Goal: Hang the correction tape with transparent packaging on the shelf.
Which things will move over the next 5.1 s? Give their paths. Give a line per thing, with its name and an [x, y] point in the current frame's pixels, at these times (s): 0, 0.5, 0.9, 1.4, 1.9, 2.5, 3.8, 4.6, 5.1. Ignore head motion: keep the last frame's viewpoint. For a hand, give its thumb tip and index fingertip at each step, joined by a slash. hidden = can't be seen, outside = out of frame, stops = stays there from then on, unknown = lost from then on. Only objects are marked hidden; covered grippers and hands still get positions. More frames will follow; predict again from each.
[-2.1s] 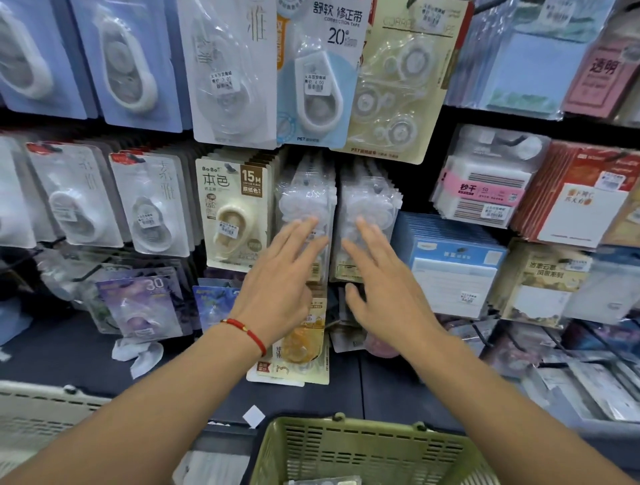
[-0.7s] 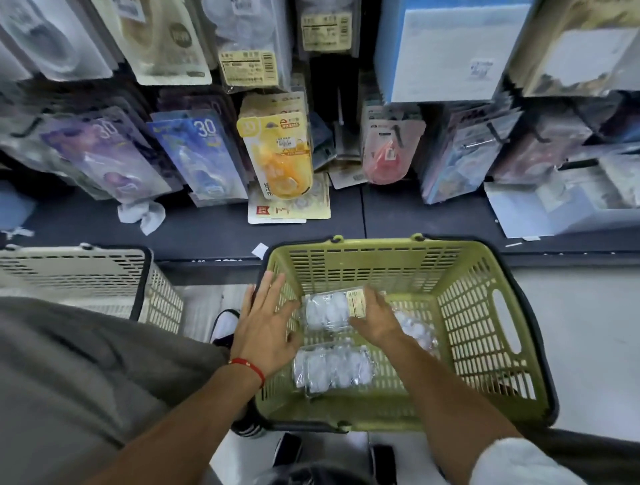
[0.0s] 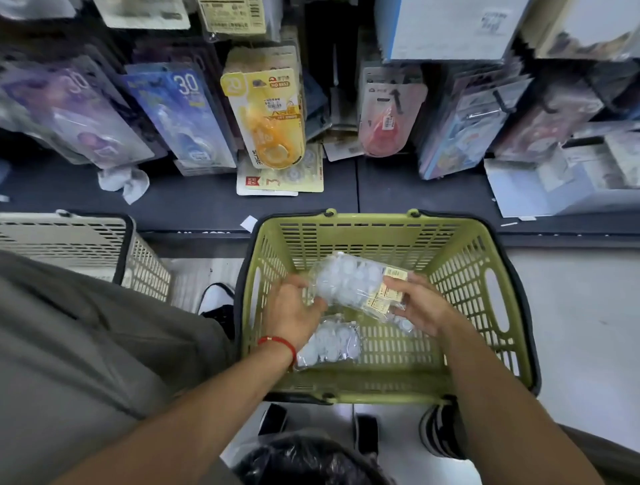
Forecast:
clear correction tape pack: hidden [357, 288] [346, 294] [332, 292] [388, 249] [298, 82] outside outside outside
clear correction tape pack: [358, 283] [312, 287] [304, 293] [288, 299] [269, 267] [220, 73] outside outside outside
clear correction tape pack with price sticker: [352, 290] [302, 300] [295, 306] [274, 312] [265, 276] [254, 118] [241, 68] [222, 40] [253, 49]
left hand: [325, 301]/[308, 281] [322, 291]/[293, 273] [314, 285]/[273, 267] [294, 299]/[271, 276] [275, 255]/[244, 247] [255, 47]/[189, 6] outside outside outside
right hand: [381, 283]/[378, 276] [369, 285]/[382, 278] [347, 301]/[352, 284] [338, 296]/[354, 267] [414, 225]/[414, 227] [331, 110]/[339, 108] [279, 16]/[286, 8] outside [285, 2]/[294, 12]

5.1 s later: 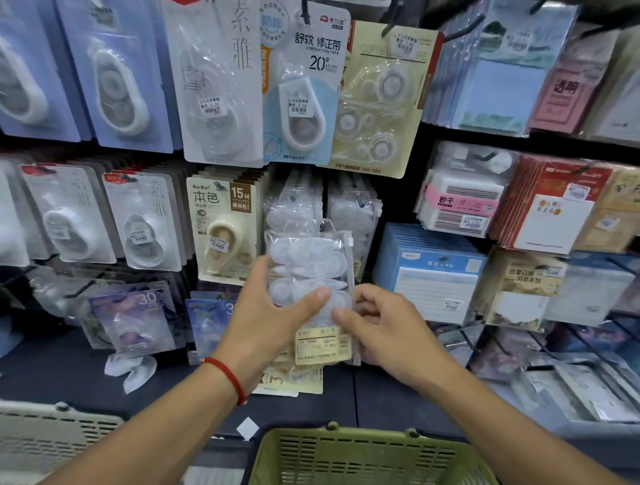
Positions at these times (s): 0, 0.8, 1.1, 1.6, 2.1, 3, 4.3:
clear correction tape pack: [312, 295] [360, 261] [355, 221] hidden hidden hidden hidden
clear correction tape pack with price sticker: [292, 295] [284, 283] [331, 285] [356, 266] [344, 249] stops
clear correction tape pack with price sticker: hidden hidden hidden hidden hidden outside [274, 471]
left hand: [328, 293]/[303, 257] [287, 279]/[288, 243] [321, 294]/[309, 252] [329, 306]/[326, 259] [299, 299]/[310, 250] outside outside
right hand: [334, 307]/[338, 310] [372, 277]/[382, 260] [347, 291]/[345, 297] [380, 263]/[365, 273] [342, 288]/[341, 246] outside outside

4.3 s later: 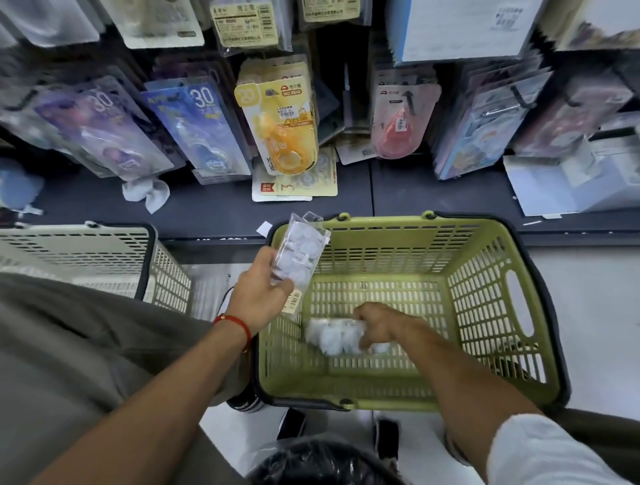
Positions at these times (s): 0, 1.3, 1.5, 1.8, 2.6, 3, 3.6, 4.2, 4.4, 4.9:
clear correction tape pack with price sticker: [299, 260] [325, 232] [290, 215] [209, 96] outside outside outside outside outside outside
clear correction tape pack: [342, 336] [344, 233] [325, 217] [307, 100] outside outside hidden hidden hidden hidden
clear correction tape pack: [342, 339] [336, 236] [311, 220] [253, 103] outside outside outside outside hidden hidden
left hand: [288, 280]/[284, 264] [356, 253]/[347, 230] [331, 212]/[325, 200] [255, 79]/[264, 80] outside outside [215, 6]/outside [262, 2]/outside [282, 46]/outside [277, 45]/outside
right hand: [360, 349]/[353, 322] [355, 238]/[377, 214] [348, 217]/[350, 201] [339, 94]/[339, 96] outside outside outside outside outside outside

